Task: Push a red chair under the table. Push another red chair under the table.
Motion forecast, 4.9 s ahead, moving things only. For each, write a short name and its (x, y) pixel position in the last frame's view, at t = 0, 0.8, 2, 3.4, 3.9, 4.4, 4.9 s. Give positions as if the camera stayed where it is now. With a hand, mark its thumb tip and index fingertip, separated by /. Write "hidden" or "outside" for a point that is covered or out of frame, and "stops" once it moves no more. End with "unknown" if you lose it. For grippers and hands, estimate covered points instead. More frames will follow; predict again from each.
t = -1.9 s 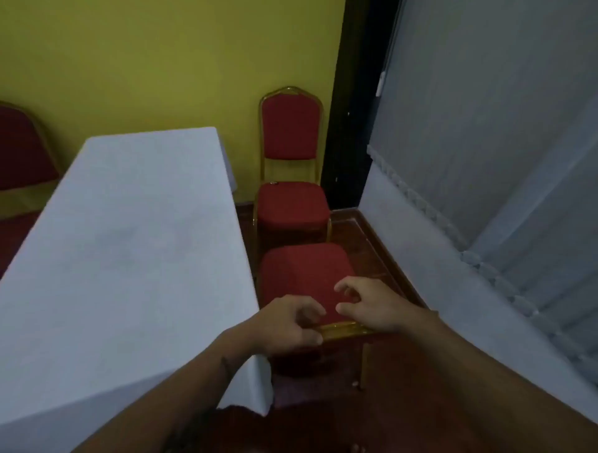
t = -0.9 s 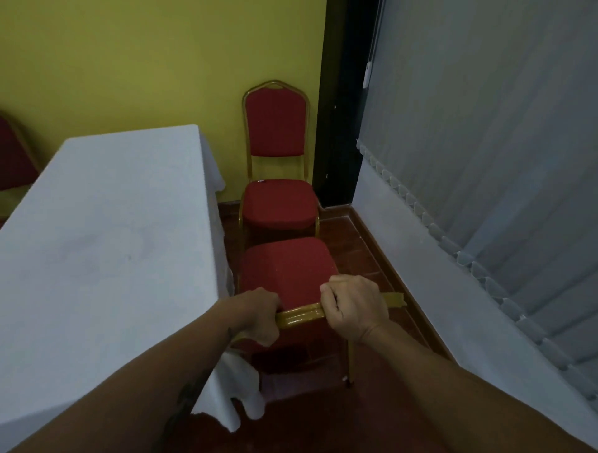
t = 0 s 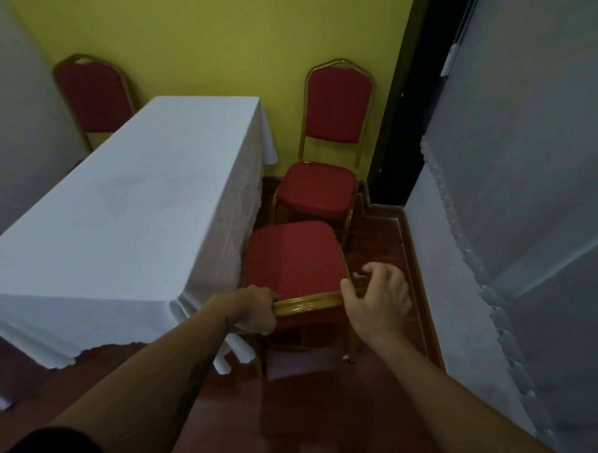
red chair with gold frame: (301, 285) (328, 293) (284, 268) (288, 237) (288, 191) stops
red chair with gold frame: (325, 163) (325, 163) (325, 163) (325, 163) (325, 163) (325, 163) (328, 151)
left hand: (269, 326)/(279, 313) (342, 348)/(336, 336) (353, 272)/(336, 277) (331, 184)/(315, 191) (349, 94)/(347, 96) (356, 58)/(354, 60) (339, 54)/(340, 58)
right hand: (346, 279)/(360, 271) (390, 288)/(389, 288) (350, 230)/(358, 216) (328, 158)/(333, 151) (359, 101)/(360, 95) (379, 67)/(380, 62) (374, 61)/(374, 56)

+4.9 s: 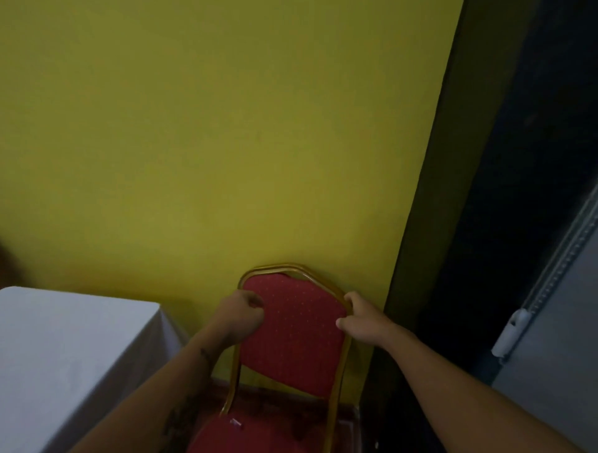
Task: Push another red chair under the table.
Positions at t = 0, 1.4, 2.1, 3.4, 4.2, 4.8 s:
red chair with gold frame: (285, 378) (301, 403) (258, 431) outside outside outside
left hand: (259, 310)/(265, 310) (323, 274)/(284, 274) (307, 397)/(308, 381) outside/(254, 444) outside outside
right hand: (340, 319)/(344, 295) (327, 312)/(342, 307) (326, 369)/(328, 375) (272, 389)/(277, 360) outside/(216, 430) outside

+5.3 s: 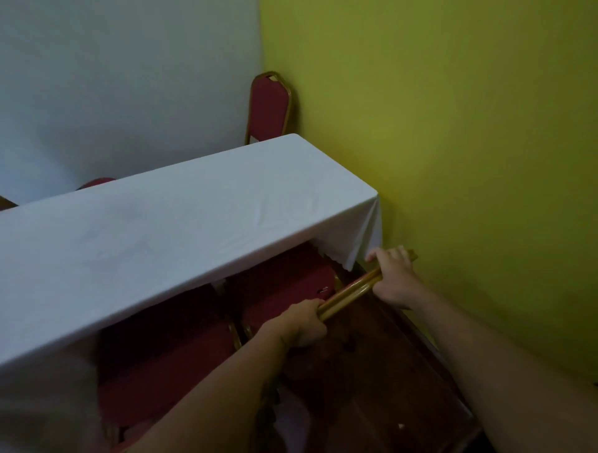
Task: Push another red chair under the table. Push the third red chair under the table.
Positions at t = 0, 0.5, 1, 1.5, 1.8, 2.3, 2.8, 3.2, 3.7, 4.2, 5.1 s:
red chair with gold frame: (304, 290) outside stops
red chair with gold frame and white legs: (96, 182) (96, 182) (96, 182) (96, 182) (96, 182) outside (50, 197) (51, 195) (52, 199) (83, 197) (104, 195)
left hand: (319, 330)/(328, 306) (164, 307)/(184, 285) outside outside outside outside outside outside outside outside (7, 111)/(26, 111)
right hand: (376, 288)/(365, 262) (233, 275)/(243, 251) outside outside outside outside outside outside outside outside outside

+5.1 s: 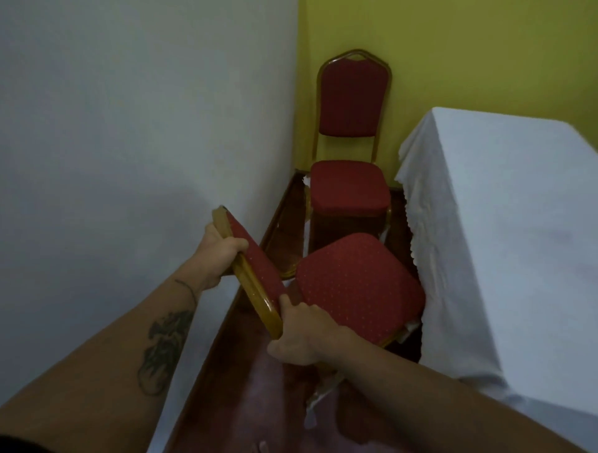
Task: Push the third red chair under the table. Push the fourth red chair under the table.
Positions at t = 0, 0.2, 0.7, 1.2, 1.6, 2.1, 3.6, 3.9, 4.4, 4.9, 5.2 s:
red chair with gold frame and white legs: (322, 290) (323, 298) (348, 298) (362, 278) (371, 273) (383, 267) hidden hidden hidden hidden hidden
red chair with gold frame and white legs: (348, 159) (348, 159) (348, 159) (348, 159) (348, 159) (348, 159) (348, 159) (348, 159) (346, 142) (337, 145) (336, 147)
left hand: (248, 249)/(236, 233) (234, 244)/(231, 232) (282, 224)/(284, 210) (329, 196)/(317, 183) (353, 199)/(348, 173) (370, 190)/(346, 159) (308, 49)/(312, 49) (322, 53)/(325, 52) (328, 75)/(327, 71) (323, 77)/(319, 75) (320, 82)/(314, 81)
right hand: (270, 343)/(281, 304) (241, 339)/(266, 297) (274, 310)/(303, 280) (311, 270)/(339, 249) (336, 259)/(362, 242) (349, 250)/(375, 235) (339, 59)/(342, 57) (340, 50)/(346, 52) (335, 52)/(355, 62) (328, 57)/(347, 61) (319, 60)/(343, 59)

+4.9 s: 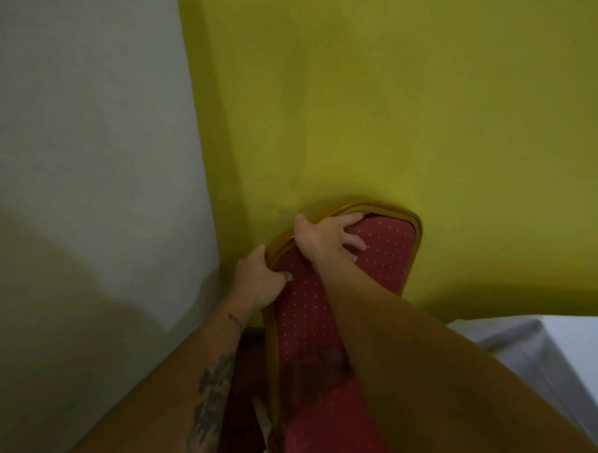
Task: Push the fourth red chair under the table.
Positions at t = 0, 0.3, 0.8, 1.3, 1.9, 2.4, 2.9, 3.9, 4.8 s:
red chair with gold frame and white legs: (322, 346) (323, 365) (388, 428) outside outside outside outside outside hidden
left hand: (292, 273)/(281, 262) (290, 319)/(271, 307) (241, 417)/(258, 389) outside outside outside outside unknown
right hand: (302, 219)/(349, 220) (280, 249)/(347, 231) (305, 443)/(387, 369) outside unknown

